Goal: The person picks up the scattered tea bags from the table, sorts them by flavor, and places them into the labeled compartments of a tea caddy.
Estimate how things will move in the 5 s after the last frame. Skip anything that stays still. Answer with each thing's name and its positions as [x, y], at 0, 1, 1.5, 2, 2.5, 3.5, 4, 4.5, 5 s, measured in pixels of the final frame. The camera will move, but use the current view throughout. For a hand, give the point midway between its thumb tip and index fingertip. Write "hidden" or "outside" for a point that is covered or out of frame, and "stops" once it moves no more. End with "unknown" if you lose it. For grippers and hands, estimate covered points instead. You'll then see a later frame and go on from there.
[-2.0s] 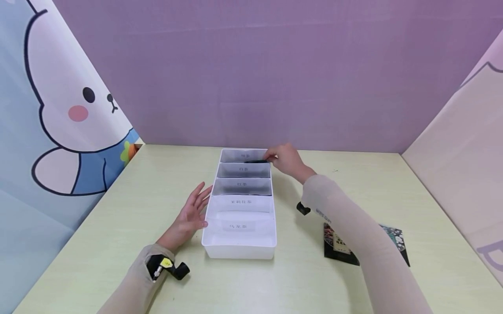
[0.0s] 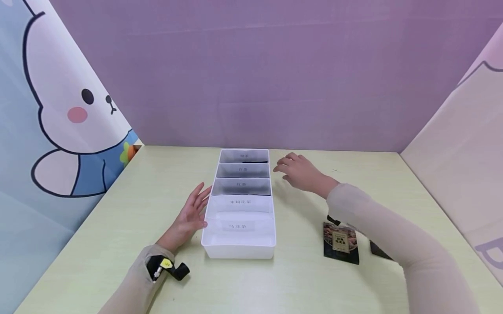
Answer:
black tea bag with yellow label: [340, 242] [340, 242] [340, 242] [342, 238] [341, 240] [322, 215] [317, 201] [306, 191] [293, 187]
right hand: [278, 175] [309, 209] [322, 221] [335, 228] [337, 227] [327, 201] [322, 190] [314, 178] [302, 173]

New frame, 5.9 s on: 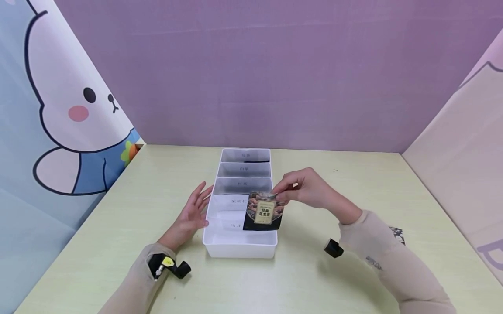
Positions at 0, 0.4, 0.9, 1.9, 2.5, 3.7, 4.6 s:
black tea bag with yellow label: [264, 211] [259, 217] [258, 230] [253, 243] stops
right hand: [275, 196] [270, 205] [266, 224] [264, 243] [264, 244] [296, 225] [348, 215]

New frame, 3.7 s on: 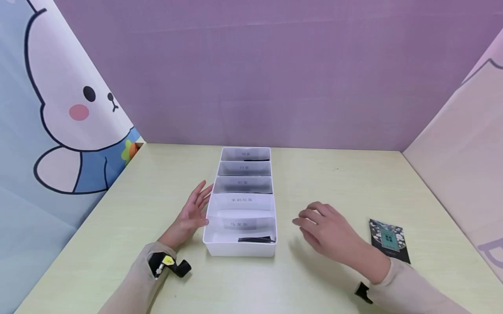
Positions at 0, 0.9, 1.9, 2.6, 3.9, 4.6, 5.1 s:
black tea bag with teal label: [389, 240] [389, 240] [388, 241] [389, 244] [331, 203] [305, 189] [277, 185]
right hand: [296, 224] [348, 214] [387, 230] [389, 230] [338, 189] [311, 174] [285, 173]

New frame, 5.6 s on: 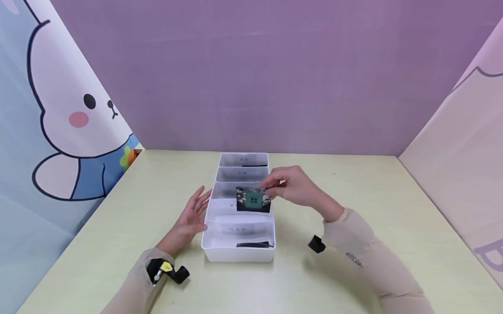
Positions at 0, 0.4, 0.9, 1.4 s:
black tea bag with teal label: [254, 200] [250, 216] [251, 221] hidden
right hand: [262, 192] [257, 212] [260, 222] unknown

